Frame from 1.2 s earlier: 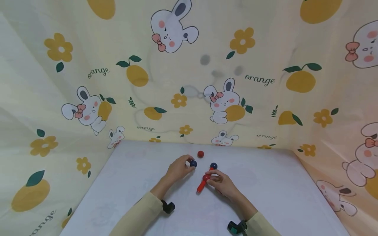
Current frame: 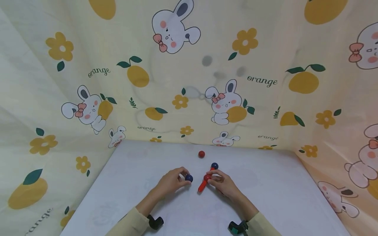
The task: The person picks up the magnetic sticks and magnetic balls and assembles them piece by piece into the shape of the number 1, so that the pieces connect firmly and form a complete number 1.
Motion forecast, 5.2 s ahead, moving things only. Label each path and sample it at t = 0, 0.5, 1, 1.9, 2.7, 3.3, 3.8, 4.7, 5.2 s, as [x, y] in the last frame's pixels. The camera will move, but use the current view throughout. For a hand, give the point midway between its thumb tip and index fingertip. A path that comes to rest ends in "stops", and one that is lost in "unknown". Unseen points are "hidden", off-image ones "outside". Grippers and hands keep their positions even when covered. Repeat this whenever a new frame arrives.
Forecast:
blue magnetic ball: [189, 178] [189, 183] [191, 189] [195, 193] [198, 193] [200, 192] [199, 191] [198, 188] [199, 188]
left hand: [194, 180] [194, 184] [196, 190] [200, 194] [203, 195] [204, 194] [203, 192] stops

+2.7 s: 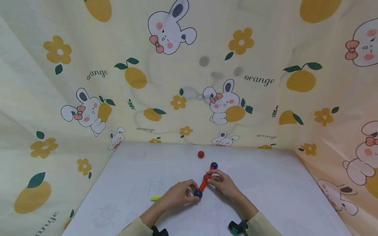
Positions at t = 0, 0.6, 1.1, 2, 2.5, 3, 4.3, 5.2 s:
left hand: [203, 195] [203, 194] [202, 192] [202, 189] [203, 190] [203, 189] [188, 187] [171, 191]

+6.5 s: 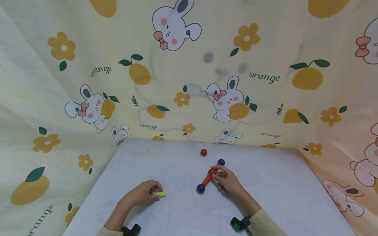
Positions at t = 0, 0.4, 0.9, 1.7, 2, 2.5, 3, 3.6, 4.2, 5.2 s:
yellow-green magnetic stick: [160, 194] [163, 193] [170, 193] [186, 194] [190, 194] [194, 195] stops
left hand: [164, 195] [167, 195] [175, 194] [190, 195] [195, 196] [198, 197] [199, 197] stops

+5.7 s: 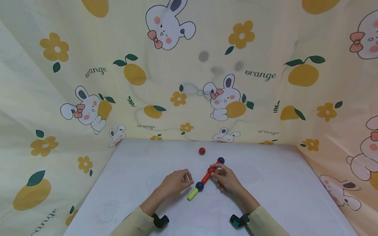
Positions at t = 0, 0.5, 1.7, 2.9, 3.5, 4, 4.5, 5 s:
red magnetic ball: [202, 151] [202, 151] [202, 151] [201, 151] [200, 153] [199, 154] [197, 156] [192, 158]
left hand: [196, 182] [197, 170] [203, 154] [206, 153] [205, 154] [203, 154] [202, 156] [198, 160]

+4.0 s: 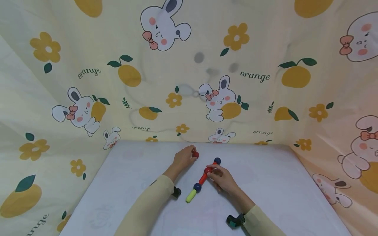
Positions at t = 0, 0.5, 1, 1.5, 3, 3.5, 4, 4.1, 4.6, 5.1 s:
red magnetic ball: [196, 155] [193, 157] [189, 159] [184, 164] [178, 188] [179, 194] [180, 198] [180, 199] [181, 201] [182, 202]
left hand: [199, 155] [198, 157] [194, 161] [190, 164] [183, 188] [184, 194] [185, 199] [185, 200] stops
right hand: [210, 170] [211, 170] [211, 170] [211, 171] [205, 178] [199, 185] [197, 188] [197, 188] [196, 189] [198, 185]

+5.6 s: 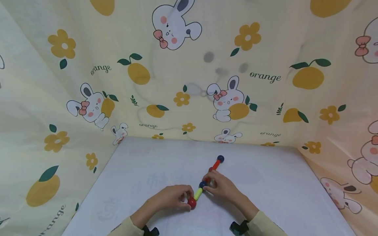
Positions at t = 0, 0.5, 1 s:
yellow-green magnetic stick: [198, 194] [202, 195] [207, 198]
red magnetic ball: [192, 203] [199, 206] [207, 210]
blue magnetic ball: [220, 159] [211, 155] [205, 156]
orange-red magnetic stick: [216, 165] [210, 162] [206, 163]
left hand: [195, 203] [202, 206] [209, 210]

